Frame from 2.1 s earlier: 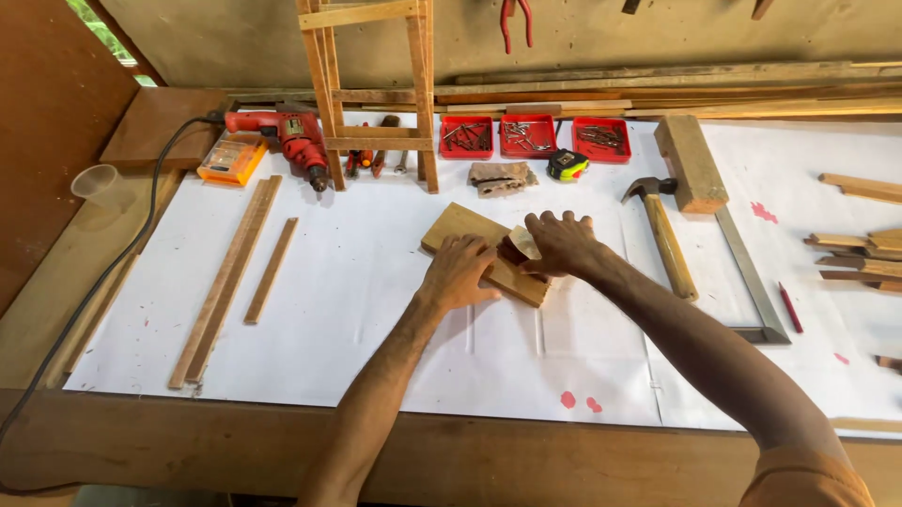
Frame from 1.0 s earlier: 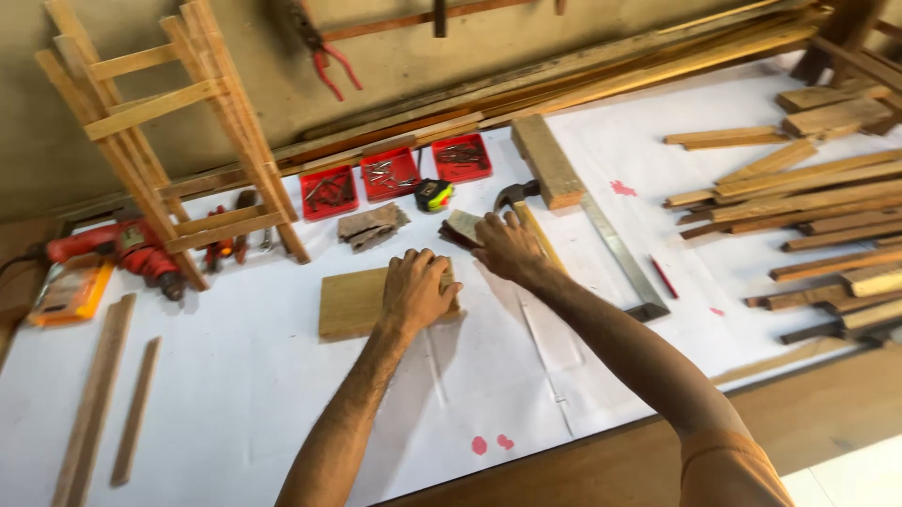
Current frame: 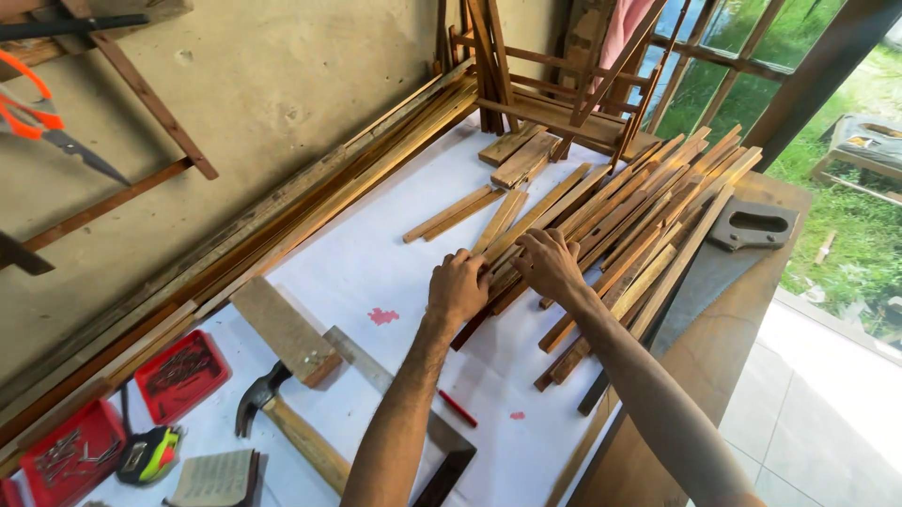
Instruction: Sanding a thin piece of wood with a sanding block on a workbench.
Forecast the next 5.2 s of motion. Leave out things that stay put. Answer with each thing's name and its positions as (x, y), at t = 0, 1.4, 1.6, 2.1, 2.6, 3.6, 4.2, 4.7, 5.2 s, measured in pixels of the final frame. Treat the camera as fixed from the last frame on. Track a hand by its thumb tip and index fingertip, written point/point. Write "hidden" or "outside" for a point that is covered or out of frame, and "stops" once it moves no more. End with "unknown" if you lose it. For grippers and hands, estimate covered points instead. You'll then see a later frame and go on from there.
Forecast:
thin light wooden strip: hidden (532, 218) (553, 215) (558, 218) (553, 219) (494, 316) (336, 501) outside outside
left hand: (490, 277)/(484, 270) (502, 276)/(501, 251) (508, 276)/(501, 260) (503, 267)/(497, 261) (486, 262)/(484, 259) (432, 379)/(415, 352) outside outside outside
right hand: (510, 263)/(515, 240) (528, 242)/(520, 236) (529, 247)/(519, 240) (531, 240)/(520, 234) (519, 246)/(512, 239) (467, 316)/(452, 306) (324, 459)/(323, 449) outside outside

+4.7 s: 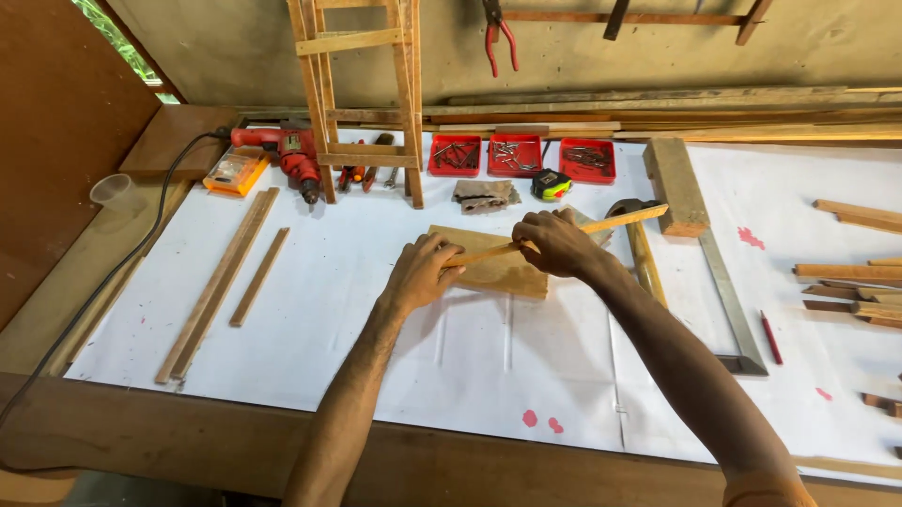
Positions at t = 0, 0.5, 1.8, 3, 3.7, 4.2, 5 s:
sandpaper-wrapped sanding block: (589, 225) (589, 225) (571, 218) (539, 232) (460, 256) (497, 227) (491, 238)
thin light wooden strip: (555, 235) (527, 225) (460, 260) (457, 258) (451, 256) stops
left hand: (464, 269)/(461, 251) (451, 291)/(458, 223) (529, 257)/(521, 242) (536, 218)/(530, 208) (447, 271)/(438, 268) stops
right hand: (523, 248)/(520, 239) (494, 251)/(487, 241) (565, 238)/(585, 212) (538, 229)/(547, 229) (460, 271)/(449, 254) (485, 243)/(481, 232) (467, 250)/(473, 240)

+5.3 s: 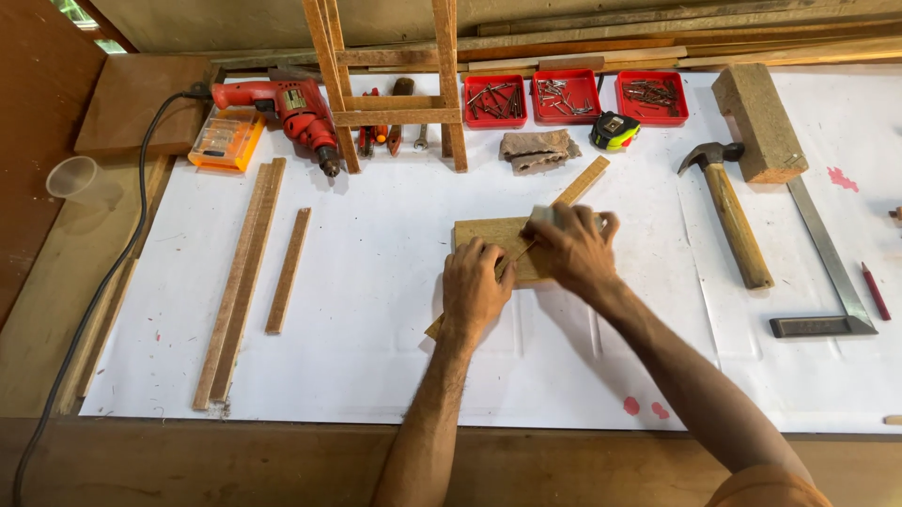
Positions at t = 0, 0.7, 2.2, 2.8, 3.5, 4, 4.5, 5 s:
sandpaper-wrapped sanding block: (545, 223) (539, 227) (580, 205) (547, 227) (556, 219) (536, 234) (558, 224) (565, 217)
thin light wooden strip: (520, 246) (522, 246) (535, 244) (527, 246) (526, 249) (523, 250) (494, 253) (489, 256)
left hand: (512, 269)/(501, 259) (514, 268)/(501, 258) (519, 265)/(529, 231) (509, 267)/(506, 250) (515, 275)/(506, 244) (518, 271)/(505, 244) (480, 268)/(482, 251) (477, 268)/(480, 258)
right hand: (529, 247)/(528, 235) (532, 259)/(523, 236) (561, 223)/(565, 214) (536, 252)/(533, 230) (536, 242)/(539, 227) (529, 256)/(528, 235) (563, 252)/(543, 240) (575, 237)/(551, 236)

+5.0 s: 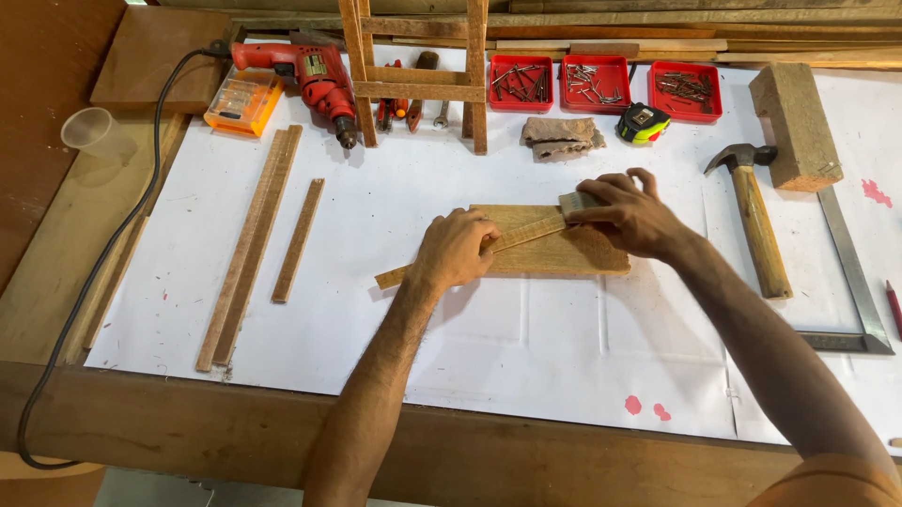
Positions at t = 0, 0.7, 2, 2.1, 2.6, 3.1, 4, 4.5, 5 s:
sandpaper-wrapped sanding block: (581, 207) (598, 203) (568, 213) (539, 219) (608, 203) (560, 219) (582, 203) (590, 201) (561, 218)
thin light wooden strip: (500, 241) (499, 240) (456, 259) (456, 259) (462, 258) (461, 261) (458, 256) (462, 252) (461, 261)
left hand: (487, 253)/(491, 243) (484, 253)/(484, 247) (522, 248)/(512, 243) (520, 248)/(516, 238) (523, 246)/(515, 242) (516, 249)/(510, 242) (526, 245)/(515, 222) (515, 245)/(511, 229) (511, 248)/(511, 233)
right hand: (589, 228)/(565, 225) (607, 227)/(587, 218) (575, 235)/(558, 229) (552, 241)/(531, 234) (616, 224)/(601, 217) (568, 242)/(551, 232) (583, 229)/(569, 222) (605, 226)/(577, 222) (560, 248)/(548, 233)

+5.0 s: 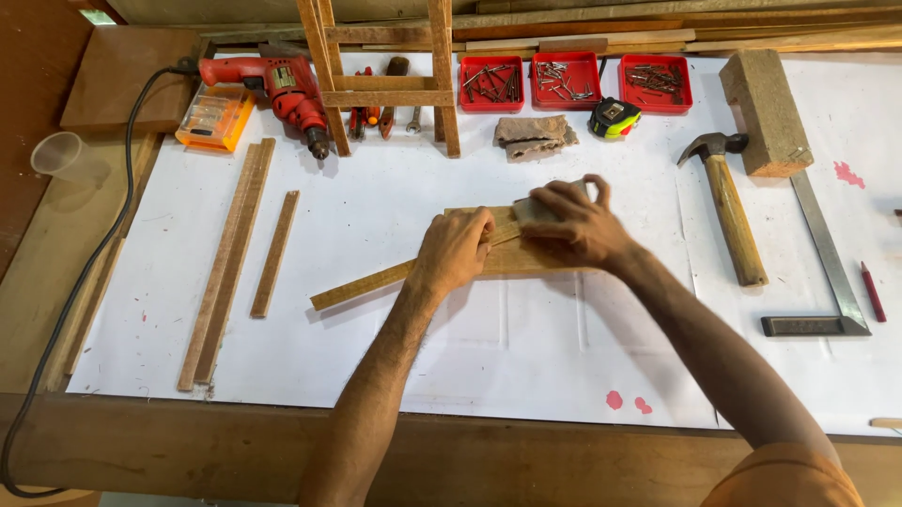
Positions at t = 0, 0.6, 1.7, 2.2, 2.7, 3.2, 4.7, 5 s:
sandpaper-wrapped sanding block: (536, 214) (619, 231) (572, 243) (621, 262) (548, 227) (581, 236) (558, 241) (518, 231)
thin light wooden strip: (438, 262) (496, 232) (495, 223) (492, 224) (495, 226) (498, 225) (462, 258) (486, 241)
left hand: (488, 247)/(486, 231) (532, 252)/(539, 238) (521, 241)/(528, 241) (520, 237)/(530, 226) (523, 240)/(527, 224) (525, 239)/(530, 224) (473, 295)/(449, 300) (456, 275)/(441, 264)
right hand: (537, 245)/(524, 230) (613, 254)/(605, 237) (577, 269)/(552, 253) (618, 285)/(597, 271) (556, 257)/(544, 240) (580, 261)/(563, 247) (554, 257)/(549, 228) (518, 260)/(504, 240)

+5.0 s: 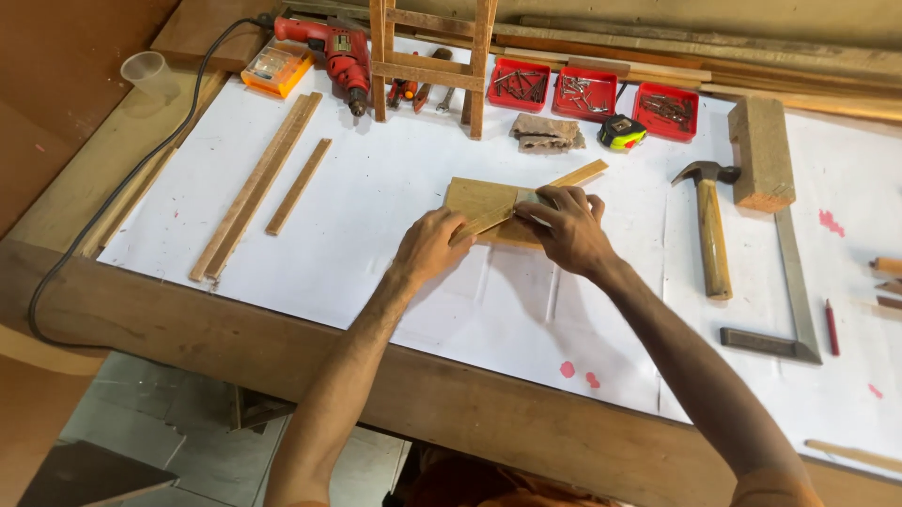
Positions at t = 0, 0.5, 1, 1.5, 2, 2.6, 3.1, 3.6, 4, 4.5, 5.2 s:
sandpaper-wrapped sanding block: (533, 204) (504, 207) (509, 201) (568, 197) (492, 208) (575, 204) (616, 202) (615, 205) (578, 209) (577, 206) (589, 206)
thin light wooden strip: (503, 213) (508, 213) (512, 208) (503, 208) (504, 212) (496, 217) (485, 225) stops
left hand: (471, 238)/(460, 226) (467, 226)/(465, 212) (473, 223)/(470, 210) (466, 221)/(463, 207) (462, 222)/(458, 212) (500, 229)/(497, 214) (537, 227)/(531, 221) stops
right hand: (528, 230)/(519, 210) (502, 230)/(489, 215) (502, 223)/(494, 210) (563, 223)/(556, 208) (492, 231)/(480, 217) (562, 233)/(559, 214) (612, 224)/(600, 212) (613, 232)/(602, 217) (579, 234)/(565, 224) (574, 228)/(560, 218) (592, 226)/(575, 218)

